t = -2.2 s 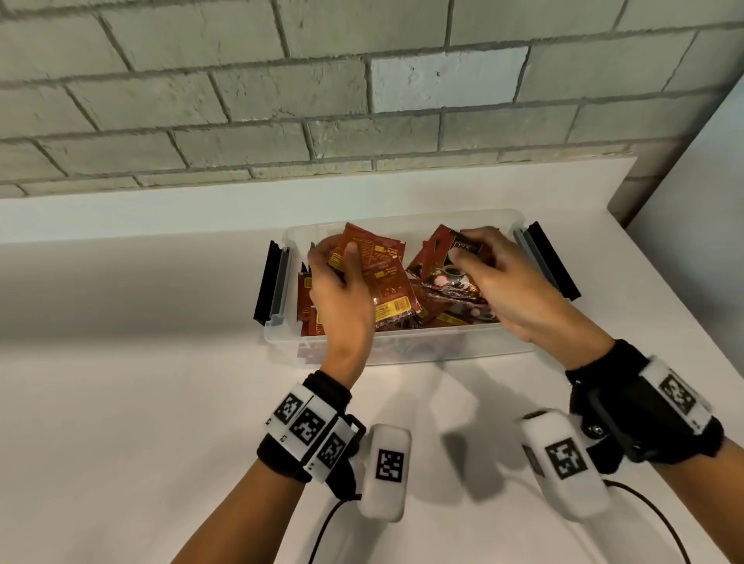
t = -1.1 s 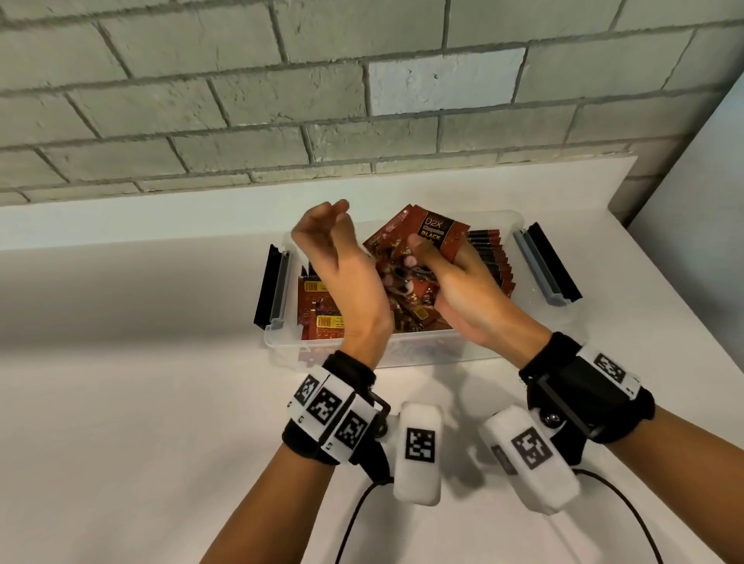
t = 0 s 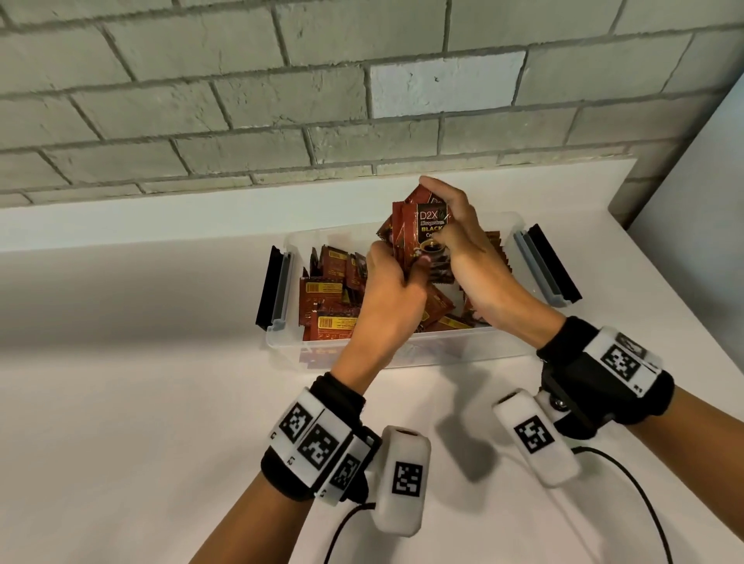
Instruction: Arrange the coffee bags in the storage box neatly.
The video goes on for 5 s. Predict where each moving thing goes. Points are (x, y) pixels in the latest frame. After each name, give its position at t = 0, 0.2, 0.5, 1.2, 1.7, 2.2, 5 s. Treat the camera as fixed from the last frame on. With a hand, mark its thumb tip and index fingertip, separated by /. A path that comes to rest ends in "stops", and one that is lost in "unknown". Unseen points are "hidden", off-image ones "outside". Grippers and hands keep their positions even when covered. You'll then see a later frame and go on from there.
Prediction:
bunch of red coffee sachets: (421, 233) (422, 231) (438, 214) (464, 225) (486, 307) (494, 307) (494, 310)
left hand: (427, 253)/(411, 241) (423, 270)/(393, 218) (435, 260)/(425, 247) (465, 262)/(459, 237) (463, 320)/(450, 325) (462, 316)/(468, 320) (462, 321)/(448, 320)
right hand: (433, 225)/(415, 174) (392, 227)/(413, 194) (413, 213)/(438, 170) (467, 256)/(446, 221) (497, 326)/(470, 297) (508, 300)/(492, 278) (512, 323)/(513, 296)

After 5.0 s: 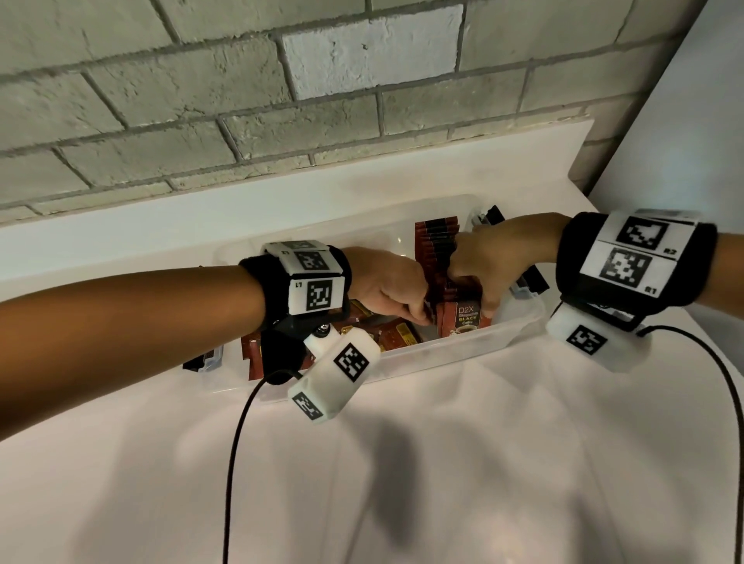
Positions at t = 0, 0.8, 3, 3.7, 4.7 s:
bunch of red coffee sachets: hidden hidden (355, 289) (348, 291) (408, 203)
left hand: (426, 323)/(412, 321) (423, 304)/(413, 308) (307, 326)/(315, 316) (305, 288)/(298, 261) (395, 344)/(394, 319)
right hand: (478, 321)/(476, 291) (478, 247)/(441, 254) (368, 293)/(367, 293) (332, 311)/(354, 288) (402, 199)/(400, 178)

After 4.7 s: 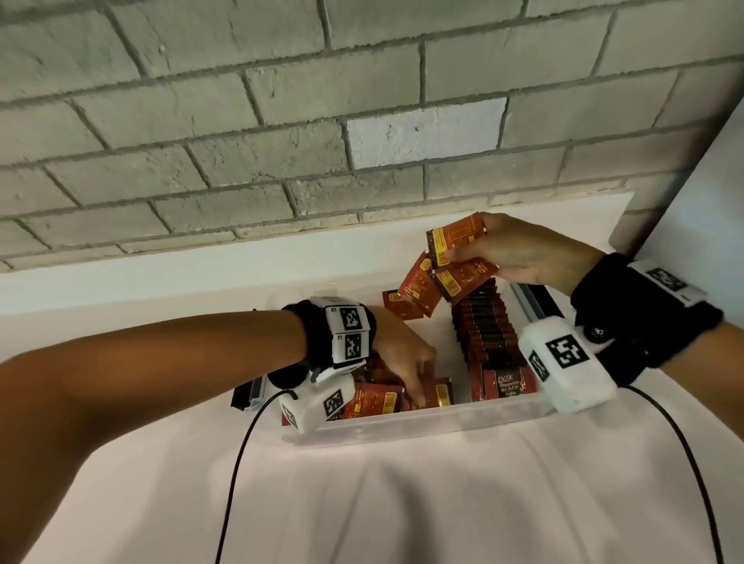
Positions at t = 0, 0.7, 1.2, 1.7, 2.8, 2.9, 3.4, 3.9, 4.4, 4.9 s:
bunch of red coffee sachets: (449, 265) (418, 281) (320, 320) (304, 348) (375, 358) (374, 362) (398, 361) (397, 361) (411, 354) (386, 354)
single red coffee sachet: (401, 305) (401, 305) (401, 305) (398, 314) (446, 340) (436, 360) (461, 356) (444, 361) (439, 342) hidden
left hand: (430, 401)/(429, 374) (392, 302)/(409, 275) (338, 318)/(331, 294) (320, 347)/(310, 318) (377, 365)/(355, 312) (383, 373)/(351, 311) (376, 362)/(347, 300) (363, 352)/(324, 297) (358, 335)/(358, 295) (416, 348)/(424, 345)
right hand: (444, 262)/(442, 241) (434, 273)/(432, 250) (399, 273)/(404, 281) (403, 288)/(406, 304) (443, 338)/(424, 327) (436, 358)/(417, 346) (448, 349)/(426, 330) (428, 353)/(404, 339) (423, 339)/(408, 318) (374, 280)/(379, 321)

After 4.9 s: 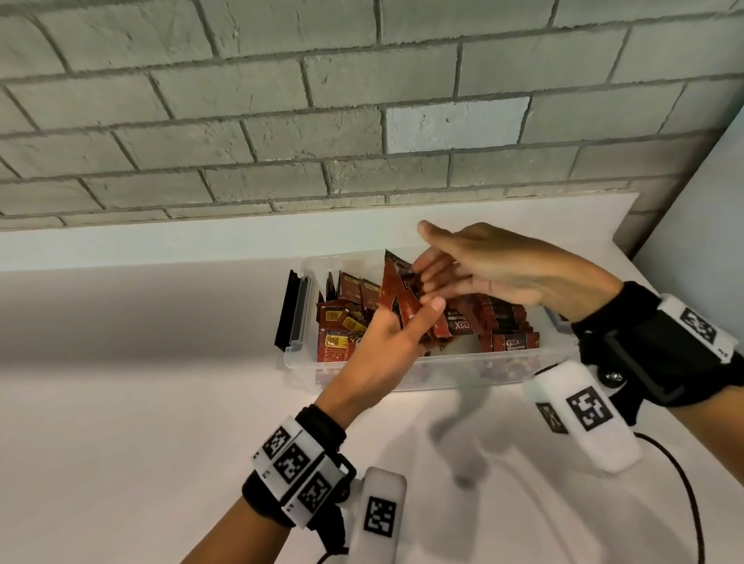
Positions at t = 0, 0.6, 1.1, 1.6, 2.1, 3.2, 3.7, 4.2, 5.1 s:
bunch of red coffee sachets: (416, 301) (401, 294) (400, 290) (403, 294) (413, 294) (419, 288) (423, 298) (425, 286) (419, 256)
left hand: (443, 296)/(448, 298) (424, 299)/(430, 274) (422, 301)/(414, 271) (412, 296)/(411, 281) (430, 299)/(434, 280) (401, 283)/(408, 273) (417, 284)/(403, 281) (430, 294)/(412, 267) (447, 298)/(442, 253)
right hand: (413, 236)/(411, 275) (436, 258)/(420, 254) (433, 277)/(437, 282) (451, 291)/(442, 276) (440, 297)/(406, 265) (435, 311)/(447, 275) (446, 319)/(422, 272) (442, 313)/(426, 271) (385, 277)/(411, 188)

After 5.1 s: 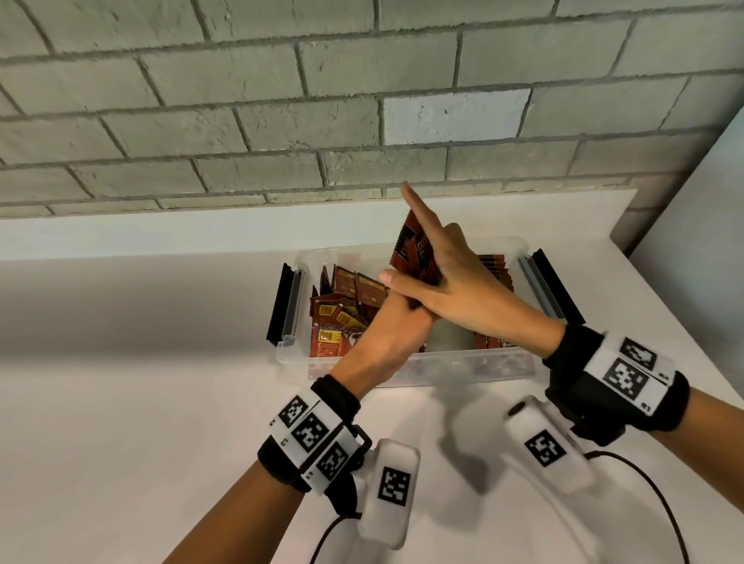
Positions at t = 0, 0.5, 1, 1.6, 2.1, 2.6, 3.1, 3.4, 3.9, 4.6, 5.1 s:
bunch of red coffee sachets: (415, 250) (408, 251) (415, 260) (436, 230) (443, 257) (443, 264) (447, 264) stops
left hand: (443, 293)/(439, 248) (436, 272)/(450, 248) (449, 286)/(441, 242) (444, 266)/(454, 257) (448, 294)/(439, 291) (439, 302)/(428, 296) (437, 295)/(416, 299) (413, 294)/(411, 288) (421, 296)/(415, 301) (428, 288)/(426, 285) (418, 288)/(427, 285)
right hand: (380, 271)/(408, 180) (376, 266)/(384, 213) (398, 235)/(401, 241) (437, 250)/(417, 233) (440, 276)/(431, 260) (443, 285)/(434, 266) (442, 259)/(433, 243) (477, 280)/(457, 293) (480, 275)/(452, 289) (468, 261)/(448, 269) (479, 246)/(468, 260)

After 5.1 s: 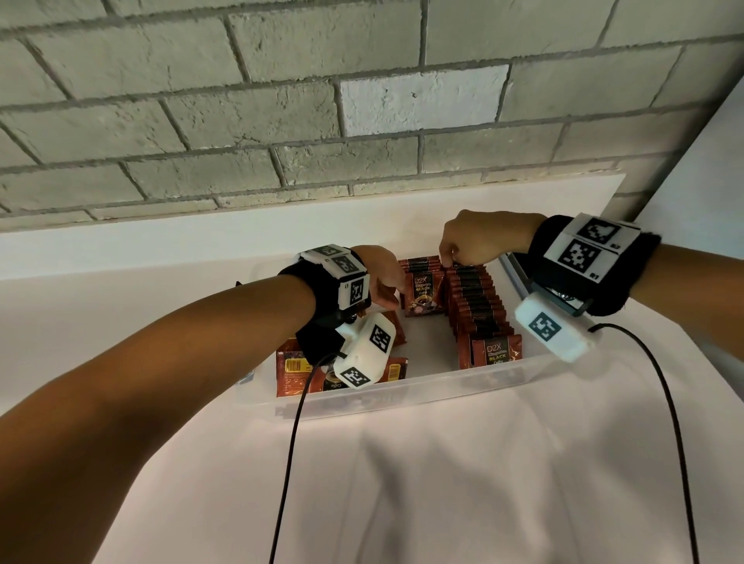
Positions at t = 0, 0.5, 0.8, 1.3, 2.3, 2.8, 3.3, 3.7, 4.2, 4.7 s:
bunch of red coffee sachets: (422, 286) (419, 289) (421, 288) (415, 294) (411, 316) stops
handful of red coffee sachets: hidden hidden hidden (356, 359) (356, 359) (356, 359) (367, 363) (359, 359) (335, 314) (329, 280)
left hand: (394, 298)/(404, 292) (403, 301)/(402, 298) (407, 308)/(397, 305) (365, 307)/(382, 296) (298, 315)/(330, 285) (371, 357)/(351, 321) (361, 374)/(393, 322) (356, 372)/(372, 344) (338, 310)/(339, 308) (315, 281)/(326, 249)
right hand: (458, 250)/(447, 265) (453, 247)/(445, 263) (450, 292)/(424, 311) (430, 294)/(419, 306) (398, 358)/(355, 308) (395, 333)/(376, 340) (412, 322)/(411, 309) (409, 348)/(400, 331) (382, 370)/(353, 355) (353, 321)/(348, 317)

